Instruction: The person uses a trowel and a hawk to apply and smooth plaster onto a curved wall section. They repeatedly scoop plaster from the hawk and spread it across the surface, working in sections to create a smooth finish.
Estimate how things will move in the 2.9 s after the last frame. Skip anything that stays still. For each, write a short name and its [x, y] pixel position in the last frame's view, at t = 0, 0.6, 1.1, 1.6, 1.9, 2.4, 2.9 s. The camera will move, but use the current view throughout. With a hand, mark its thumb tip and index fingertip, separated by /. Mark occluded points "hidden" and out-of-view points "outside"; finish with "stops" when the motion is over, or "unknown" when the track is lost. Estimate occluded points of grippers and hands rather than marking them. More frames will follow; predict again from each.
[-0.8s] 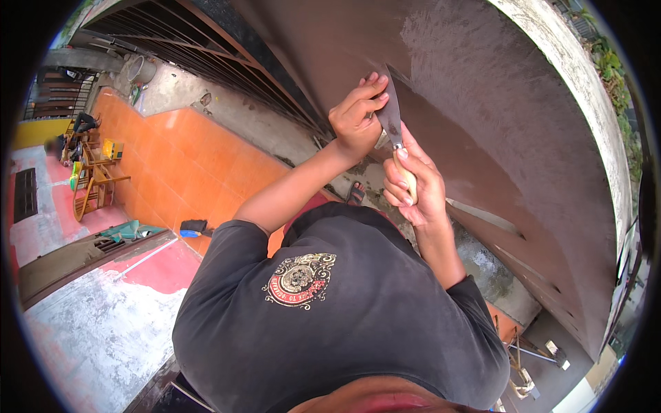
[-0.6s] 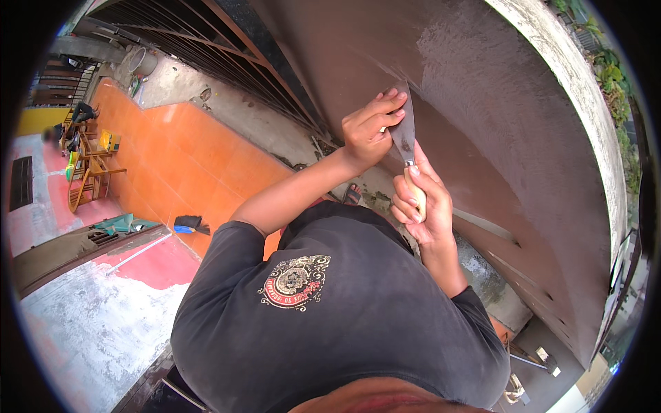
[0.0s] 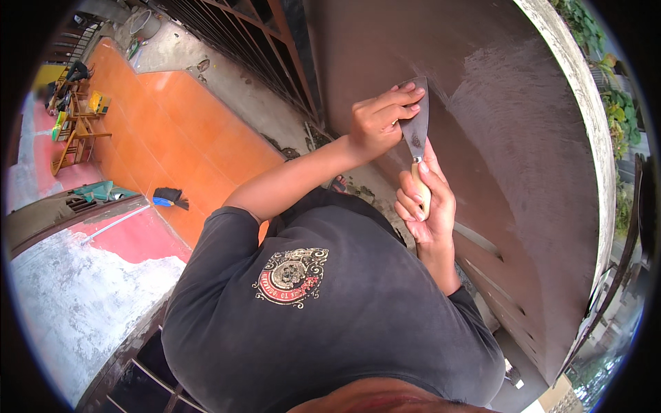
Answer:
metal putty knife with wooden handle: [417, 149] [410, 129] [421, 150] [419, 139] [445, 166] [412, 123] [363, 101]
left hand: [412, 109]/[412, 109] [410, 92]/[407, 95] [425, 112]/[428, 116] [433, 108]/[437, 110] [391, 137]/[405, 140] [368, 154]/[377, 157] [353, 138]/[369, 123]
right hand: [424, 159]/[412, 127] [420, 151]/[410, 120] [420, 164]/[422, 126] [407, 154]/[410, 121] [444, 188]/[439, 157] [421, 146]/[413, 116] [370, 118]/[362, 105]

